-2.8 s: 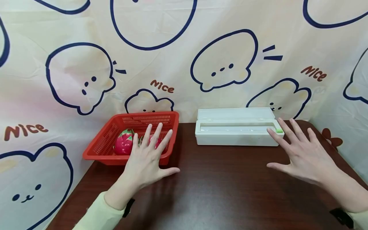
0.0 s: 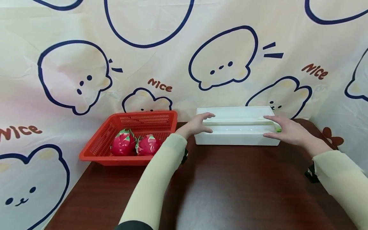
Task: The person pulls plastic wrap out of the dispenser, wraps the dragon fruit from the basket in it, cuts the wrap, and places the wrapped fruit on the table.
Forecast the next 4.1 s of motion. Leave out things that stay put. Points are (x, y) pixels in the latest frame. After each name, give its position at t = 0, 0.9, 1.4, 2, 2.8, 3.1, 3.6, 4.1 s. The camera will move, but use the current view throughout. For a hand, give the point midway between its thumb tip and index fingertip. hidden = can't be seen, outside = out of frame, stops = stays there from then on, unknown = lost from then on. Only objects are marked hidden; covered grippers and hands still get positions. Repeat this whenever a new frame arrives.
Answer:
clear plastic wrap sheet: hidden (237, 127) (236, 124) (236, 124) (238, 121) (239, 119) (239, 117) (241, 115)
left hand: (210, 124) (206, 126) (206, 124) (206, 122) (206, 116) (206, 113) (207, 109) (207, 103)
right hand: (260, 125) (260, 126) (259, 125) (259, 120) (262, 114) (264, 110) (266, 106) (269, 100)

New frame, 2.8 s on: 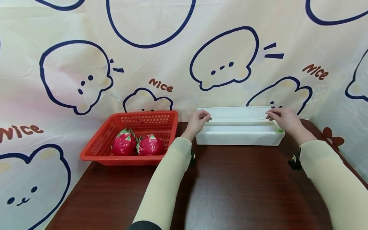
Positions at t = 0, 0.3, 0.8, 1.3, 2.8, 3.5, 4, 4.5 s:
clear plastic wrap sheet: (239, 121) (239, 119) (240, 118) (242, 115) (243, 102) (245, 96) (245, 92) (247, 89)
left hand: (207, 116) (207, 113) (208, 109) (208, 103) (208, 81) (208, 69) (207, 62) (208, 54)
right hand: (263, 114) (265, 111) (267, 106) (270, 100) (281, 75) (289, 62) (293, 54) (298, 46)

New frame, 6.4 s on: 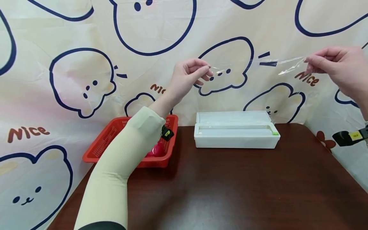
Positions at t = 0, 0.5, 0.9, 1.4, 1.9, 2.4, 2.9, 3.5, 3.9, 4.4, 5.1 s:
clear plastic wrap sheet: (250, 93) (251, 107) (254, 124) (254, 142) (251, 153) (247, 166) (244, 173) (243, 177) (243, 178) (242, 180) (242, 181)
left hand: (206, 68) (208, 91) (209, 114) (212, 135) (212, 147) (213, 173) (214, 196) (210, 206) (209, 208) (207, 210) (208, 174)
right hand: (303, 60) (296, 88) (296, 109) (294, 127) (287, 146) (284, 169) (284, 190) (284, 206) (288, 212) (292, 211) (271, 177)

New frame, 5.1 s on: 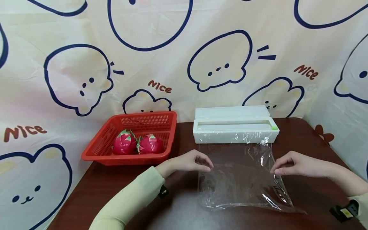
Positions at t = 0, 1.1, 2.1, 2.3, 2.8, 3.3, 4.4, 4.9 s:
left hand: (207, 170) (205, 166) (202, 166) (202, 166) (201, 164) (186, 153) (146, 135) (149, 142)
right hand: (270, 173) (256, 157) (265, 166) stops

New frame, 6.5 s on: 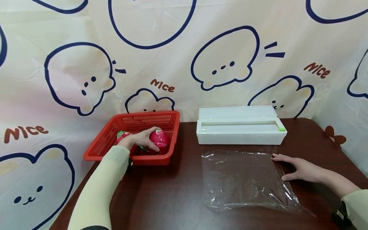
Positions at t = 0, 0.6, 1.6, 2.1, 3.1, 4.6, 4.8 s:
pink dragon fruit: (156, 140) (157, 140) (157, 139) (157, 138) (153, 126) (216, 137) (222, 140)
left hand: (157, 140) (158, 139) (158, 138) (157, 136) (153, 123) (214, 136) (220, 139)

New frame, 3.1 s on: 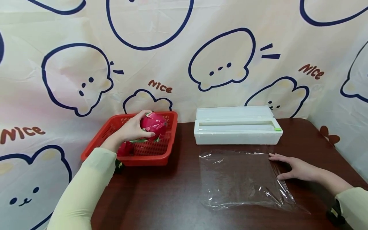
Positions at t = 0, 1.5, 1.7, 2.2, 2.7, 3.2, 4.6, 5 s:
pink dragon fruit: (151, 127) (213, 137) (219, 140) (234, 146) (245, 154) (246, 160) (242, 160) (241, 160)
left hand: (151, 123) (211, 136) (217, 139) (234, 145) (244, 152) (247, 157) (237, 155) (222, 150)
right hand: (267, 167) (268, 167) (267, 167) (268, 167) (268, 166) (268, 167) (277, 164) (279, 166)

